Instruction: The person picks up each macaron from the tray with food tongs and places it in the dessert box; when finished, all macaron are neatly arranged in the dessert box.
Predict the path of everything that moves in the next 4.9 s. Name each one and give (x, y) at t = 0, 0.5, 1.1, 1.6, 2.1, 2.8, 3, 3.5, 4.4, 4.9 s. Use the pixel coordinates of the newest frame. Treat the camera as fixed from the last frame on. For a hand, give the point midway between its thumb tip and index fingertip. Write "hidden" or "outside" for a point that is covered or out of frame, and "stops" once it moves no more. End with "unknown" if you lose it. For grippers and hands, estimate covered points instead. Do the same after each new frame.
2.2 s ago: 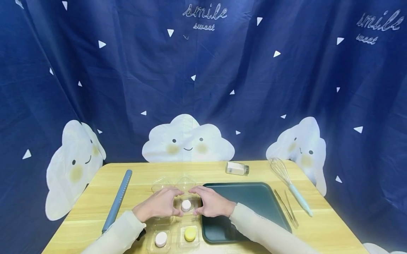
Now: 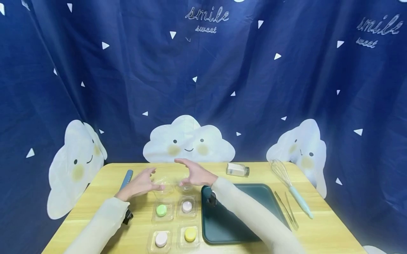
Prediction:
clear plastic dessert box lid: (163, 187) (163, 187) (165, 186) (166, 184) (167, 173) (167, 175) (167, 176) (172, 177) (167, 208) (163, 229)
left hand: (159, 178) (163, 185) (162, 188) (162, 185) (163, 169) (164, 171) (163, 172) (166, 178) (161, 208) (159, 229)
right hand: (175, 173) (169, 180) (167, 185) (167, 183) (171, 171) (172, 169) (171, 170) (171, 175) (166, 208) (163, 228)

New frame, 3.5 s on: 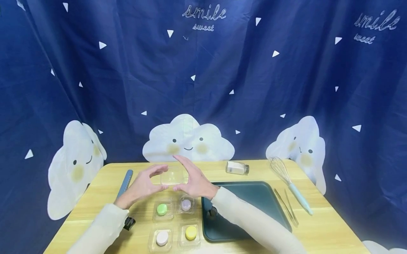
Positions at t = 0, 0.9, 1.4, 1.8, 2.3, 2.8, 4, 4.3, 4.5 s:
clear plastic dessert box lid: (171, 176) (166, 207) (163, 228) (162, 231) (162, 236) stops
left hand: (166, 177) (161, 207) (159, 228) (158, 231) (158, 237) (158, 238) (155, 224) (155, 204) (157, 192)
right hand: (171, 174) (166, 207) (164, 227) (162, 231) (163, 236) (162, 238) (164, 222) (170, 202) (174, 191)

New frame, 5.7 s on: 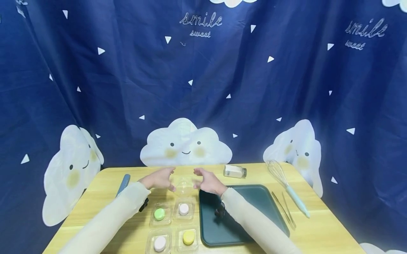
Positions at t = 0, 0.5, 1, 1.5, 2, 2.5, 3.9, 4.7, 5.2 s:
clear plastic dessert box lid: (184, 187) (184, 187) (185, 185) (188, 182) (188, 176) (188, 171) (189, 173) (191, 180) (186, 201)
left hand: (174, 179) (177, 184) (179, 185) (183, 183) (184, 177) (179, 164) (182, 171) (188, 181) (187, 202)
right hand: (192, 178) (192, 184) (190, 184) (188, 182) (189, 177) (192, 167) (186, 171) (193, 179) (191, 199)

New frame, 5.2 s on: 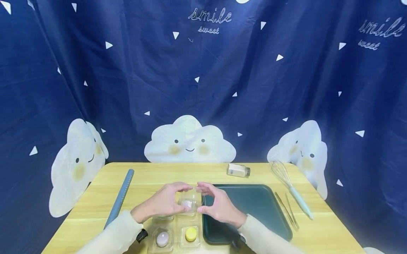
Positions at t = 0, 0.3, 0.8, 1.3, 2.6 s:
clear plastic dessert box lid: (192, 200) (192, 214) (191, 228) stops
left hand: (191, 200) (190, 215) (190, 230) (189, 234) (189, 234)
right hand: (195, 197) (193, 212) (192, 226) (190, 228) (191, 231)

